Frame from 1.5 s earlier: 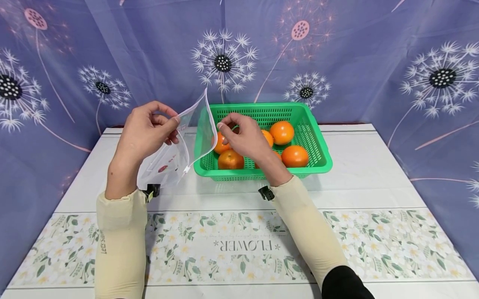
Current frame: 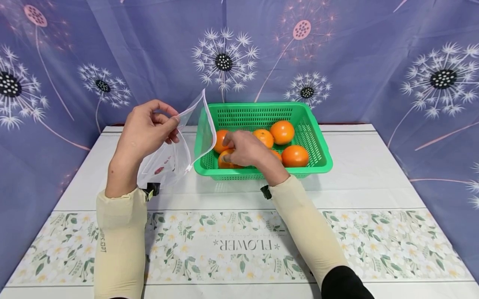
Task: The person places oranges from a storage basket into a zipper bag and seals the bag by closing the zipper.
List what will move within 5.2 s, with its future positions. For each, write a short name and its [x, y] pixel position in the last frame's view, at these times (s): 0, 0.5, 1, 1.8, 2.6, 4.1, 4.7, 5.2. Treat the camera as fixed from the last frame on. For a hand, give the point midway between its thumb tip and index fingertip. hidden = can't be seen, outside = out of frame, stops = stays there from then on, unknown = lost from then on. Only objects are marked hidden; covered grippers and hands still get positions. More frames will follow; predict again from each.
orange: [229, 161] [230, 160] [230, 160] [230, 160] [229, 156] [233, 146] [236, 138] [233, 134]
right hand: [226, 153] [227, 157] [227, 159] [227, 158] [226, 154] [231, 143] [234, 135] [232, 131]

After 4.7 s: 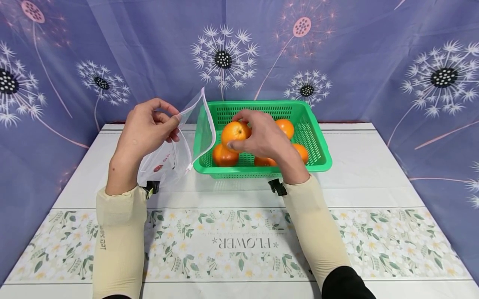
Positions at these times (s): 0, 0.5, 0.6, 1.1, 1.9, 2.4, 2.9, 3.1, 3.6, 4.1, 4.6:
orange: [235, 136] [232, 133] [232, 132] [228, 128] [210, 125] [193, 128] [186, 129] [187, 130] [184, 134] [183, 136] [180, 135]
right hand: [233, 134] [231, 129] [231, 128] [225, 123] [209, 122] [194, 128] [188, 129] [187, 130] [185, 133] [185, 134] [187, 130]

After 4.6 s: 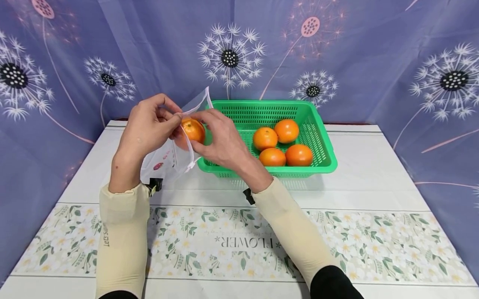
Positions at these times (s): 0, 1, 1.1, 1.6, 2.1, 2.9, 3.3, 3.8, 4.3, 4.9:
orange: [189, 134] [169, 153] stops
left hand: [184, 115] [180, 113] [180, 113] [176, 110] stops
right hand: [193, 129] [231, 124] [231, 126] [230, 135] [229, 144] [227, 150] stops

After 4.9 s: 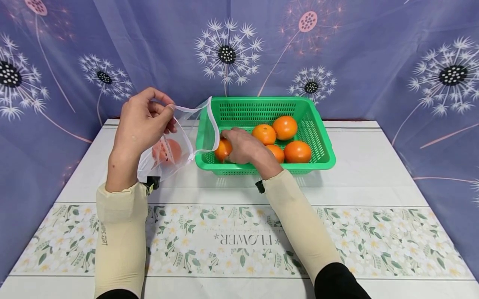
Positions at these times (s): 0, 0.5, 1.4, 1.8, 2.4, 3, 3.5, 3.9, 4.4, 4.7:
orange: [225, 149] [225, 149] [228, 144] [230, 142] [231, 138] [232, 136] [231, 133] [230, 131] [224, 130] [220, 130]
right hand: [224, 150] [225, 148] [228, 144] [230, 141] [231, 137] [231, 134] [230, 131] [229, 129] [223, 129] [218, 129]

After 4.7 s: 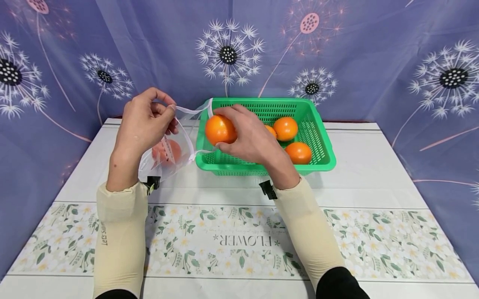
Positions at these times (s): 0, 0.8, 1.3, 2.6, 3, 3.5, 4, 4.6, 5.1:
orange: [221, 130] [210, 127] [202, 128] [190, 133] [186, 135] [170, 152] stops
right hand: [219, 130] [207, 126] [201, 126] [194, 134] [191, 135] [194, 134] [200, 131] [214, 127] [220, 129]

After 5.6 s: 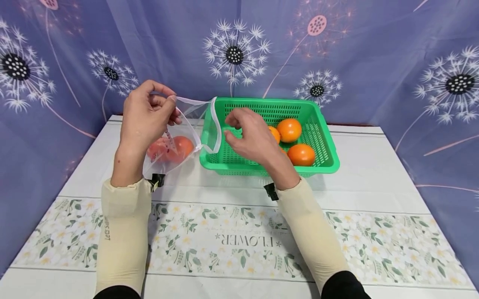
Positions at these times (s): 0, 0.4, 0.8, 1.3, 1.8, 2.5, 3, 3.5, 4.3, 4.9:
right hand: [229, 129] [242, 129] [254, 132] [264, 138] [268, 146] [269, 154] [267, 154] [267, 154] [267, 153] [268, 148]

